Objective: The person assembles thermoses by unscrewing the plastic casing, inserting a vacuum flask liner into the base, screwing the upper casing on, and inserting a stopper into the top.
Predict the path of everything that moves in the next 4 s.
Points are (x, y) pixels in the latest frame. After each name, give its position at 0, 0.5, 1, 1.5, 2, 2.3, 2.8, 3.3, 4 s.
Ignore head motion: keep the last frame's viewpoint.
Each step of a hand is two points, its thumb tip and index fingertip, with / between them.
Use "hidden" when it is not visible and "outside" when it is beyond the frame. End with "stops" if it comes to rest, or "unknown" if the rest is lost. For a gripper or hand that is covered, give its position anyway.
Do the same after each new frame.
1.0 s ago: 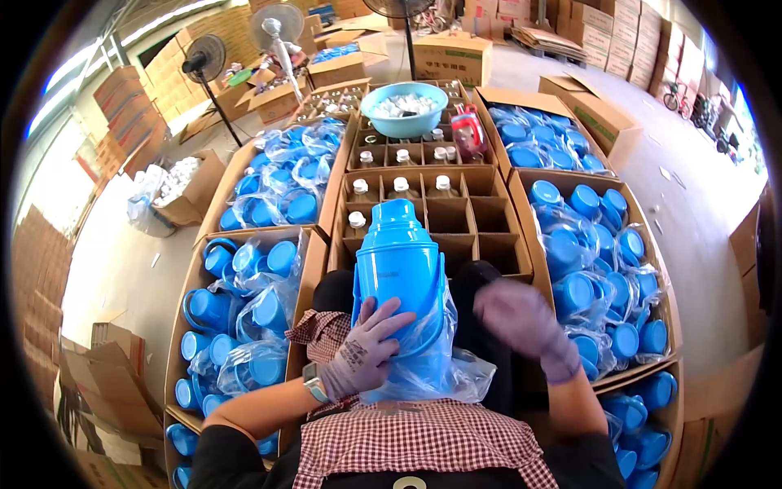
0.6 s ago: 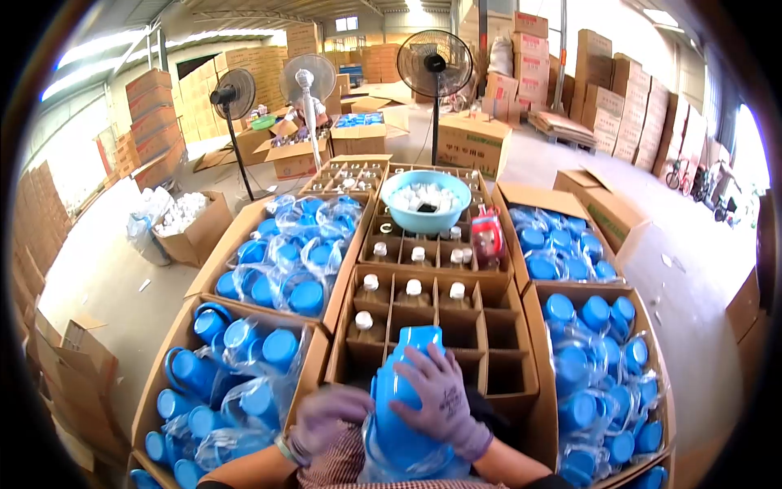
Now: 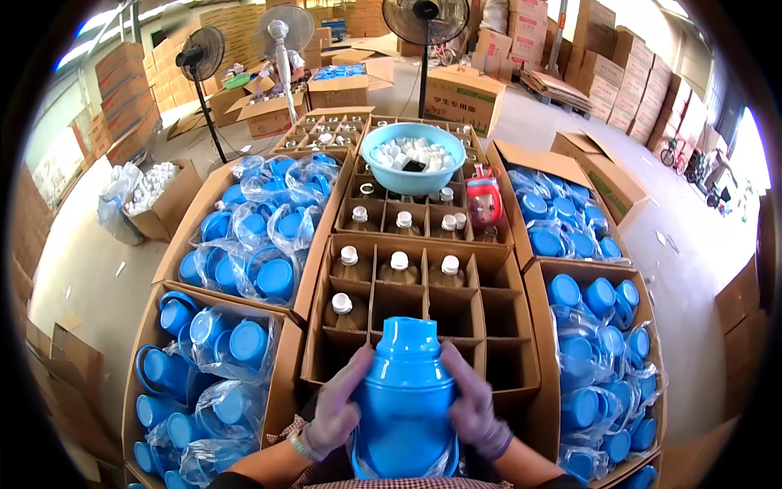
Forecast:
blue thermos upper casing: (408, 355) (408, 356) (407, 352) (412, 353) (414, 351) (410, 348) (408, 347) (354, 314) (328, 294)
silver vacuum flask liner: (448, 275) (448, 275) (448, 275) (448, 275) (448, 275) (448, 275) (448, 275) (446, 275) (475, 202)
left hand: (353, 402)/(372, 357) (331, 385)/(359, 358) (333, 384)/(364, 368) (364, 443)/(397, 389) (413, 383)/(381, 322) (415, 335)/(377, 304) (386, 316)/(400, 321) (333, 299)/(349, 290) (268, 251)/(361, 242)
right hand: (453, 389)/(451, 350) (463, 425)/(449, 357) (473, 368)/(459, 338) (445, 370)/(436, 352) (452, 351)/(430, 332) (429, 309)/(395, 323) (433, 361)/(445, 312) (435, 262)/(445, 246) (520, 56)/(513, 68)

